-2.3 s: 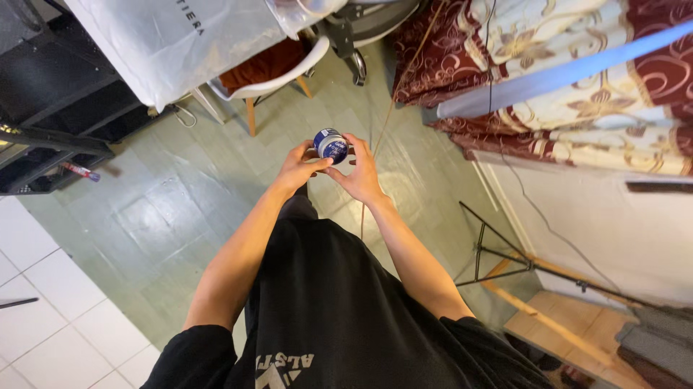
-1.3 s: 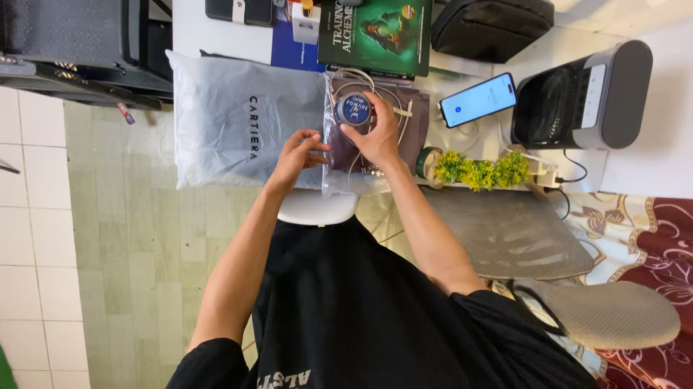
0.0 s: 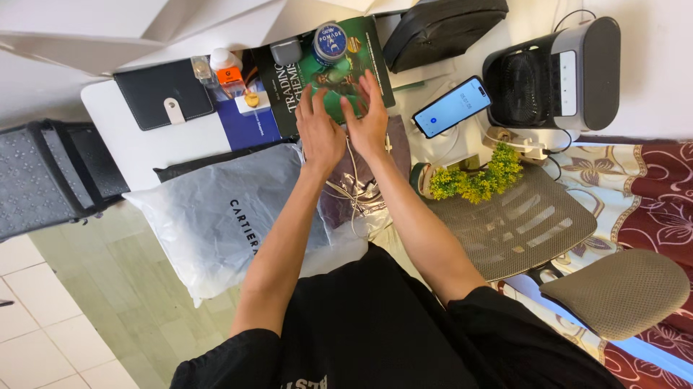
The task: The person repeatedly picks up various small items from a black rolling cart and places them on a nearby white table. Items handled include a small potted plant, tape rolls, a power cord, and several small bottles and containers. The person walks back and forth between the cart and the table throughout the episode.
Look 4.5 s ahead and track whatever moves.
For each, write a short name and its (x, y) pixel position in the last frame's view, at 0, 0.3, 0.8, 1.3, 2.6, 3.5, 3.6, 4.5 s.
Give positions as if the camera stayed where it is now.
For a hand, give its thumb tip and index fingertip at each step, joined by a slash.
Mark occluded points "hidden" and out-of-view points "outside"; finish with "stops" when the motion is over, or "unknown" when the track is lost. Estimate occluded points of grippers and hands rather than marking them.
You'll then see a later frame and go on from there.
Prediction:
left hand: (328, 122)/(322, 89) (332, 191)/(318, 169) (294, 348)/(273, 352) outside outside outside outside outside
right hand: (342, 101)/(369, 71) (356, 178)/(370, 147) (289, 347)/(274, 335) outside outside outside outside outside

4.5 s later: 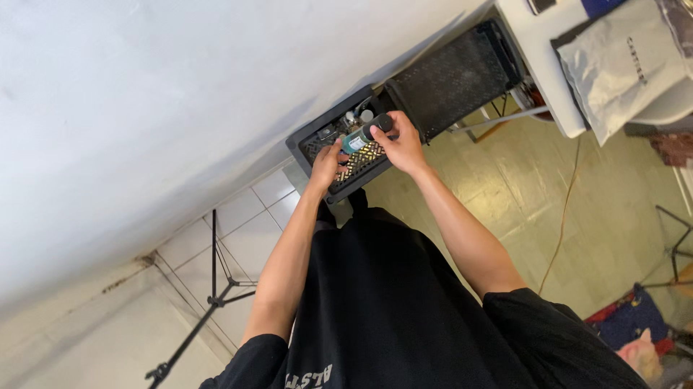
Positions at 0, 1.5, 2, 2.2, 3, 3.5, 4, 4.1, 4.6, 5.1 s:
teal bottle with black cap: (366, 134) (665, 317) outside outside outside outside outside outside outside outside
left hand: (339, 140)/(344, 148) (659, 307)/(642, 311) outside outside outside outside outside outside outside outside
right hand: (373, 129)/(383, 120) outside outside outside outside outside outside outside outside outside

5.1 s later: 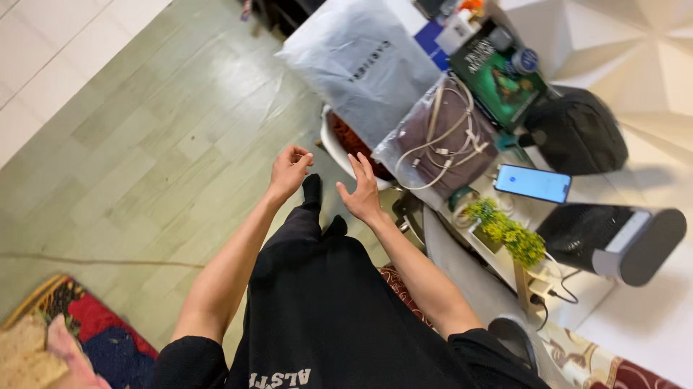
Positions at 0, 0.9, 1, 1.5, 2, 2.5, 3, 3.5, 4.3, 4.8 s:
left hand: (309, 154)/(307, 154) (44, 153)/(52, 155) (24, 140)/(33, 142) outside outside outside outside outside outside outside
right hand: (339, 183)/(351, 153) (64, 146)/(47, 106) (47, 133)/(29, 92) outside outside outside outside outside outside outside

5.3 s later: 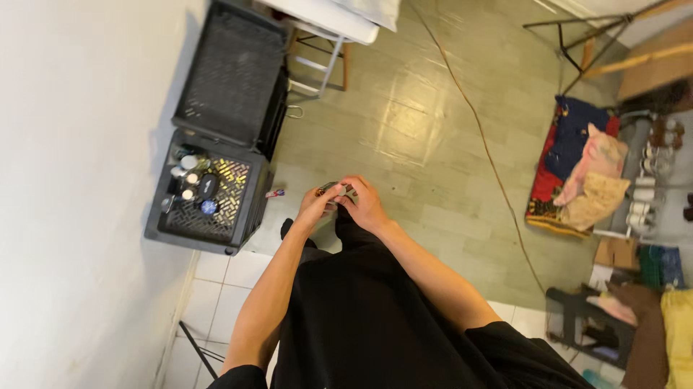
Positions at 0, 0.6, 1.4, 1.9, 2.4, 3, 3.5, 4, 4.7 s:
small perfume bottle with silver cap: (334, 191) (462, 171) (525, 19) outside outside outside outside outside outside
left hand: (338, 186)/(338, 194) (457, 164)/(453, 179) (530, 4)/(517, 32) outside outside outside outside outside outside
right hand: (337, 197)/(342, 183) (465, 178)/(473, 162) (532, 15)/outside outside outside outside outside outside outside

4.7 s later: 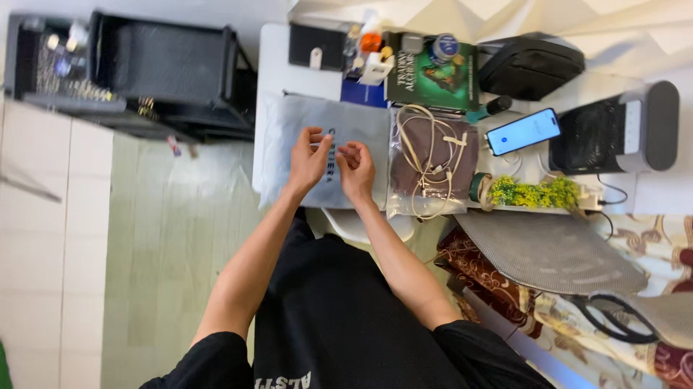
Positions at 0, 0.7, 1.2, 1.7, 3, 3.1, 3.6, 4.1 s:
left hand: (328, 138)/(319, 130) (182, 328)/(180, 323) outside outside outside outside outside outside
right hand: (339, 155)/(347, 145) (206, 313)/(201, 295) outside (9, 317)/(11, 301) outside outside (49, 40)/(66, 13) (42, 36)/(57, 29)

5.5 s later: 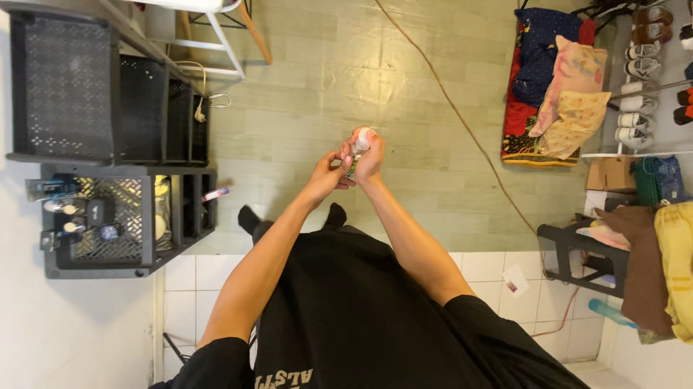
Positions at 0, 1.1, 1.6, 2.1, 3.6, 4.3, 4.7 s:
clear spray bottle with white cap: (358, 151) outside outside outside outside outside outside
left hand: (349, 155)/(349, 155) outside outside outside outside outside outside
right hand: (372, 131)/(356, 139) outside outside outside outside outside outside

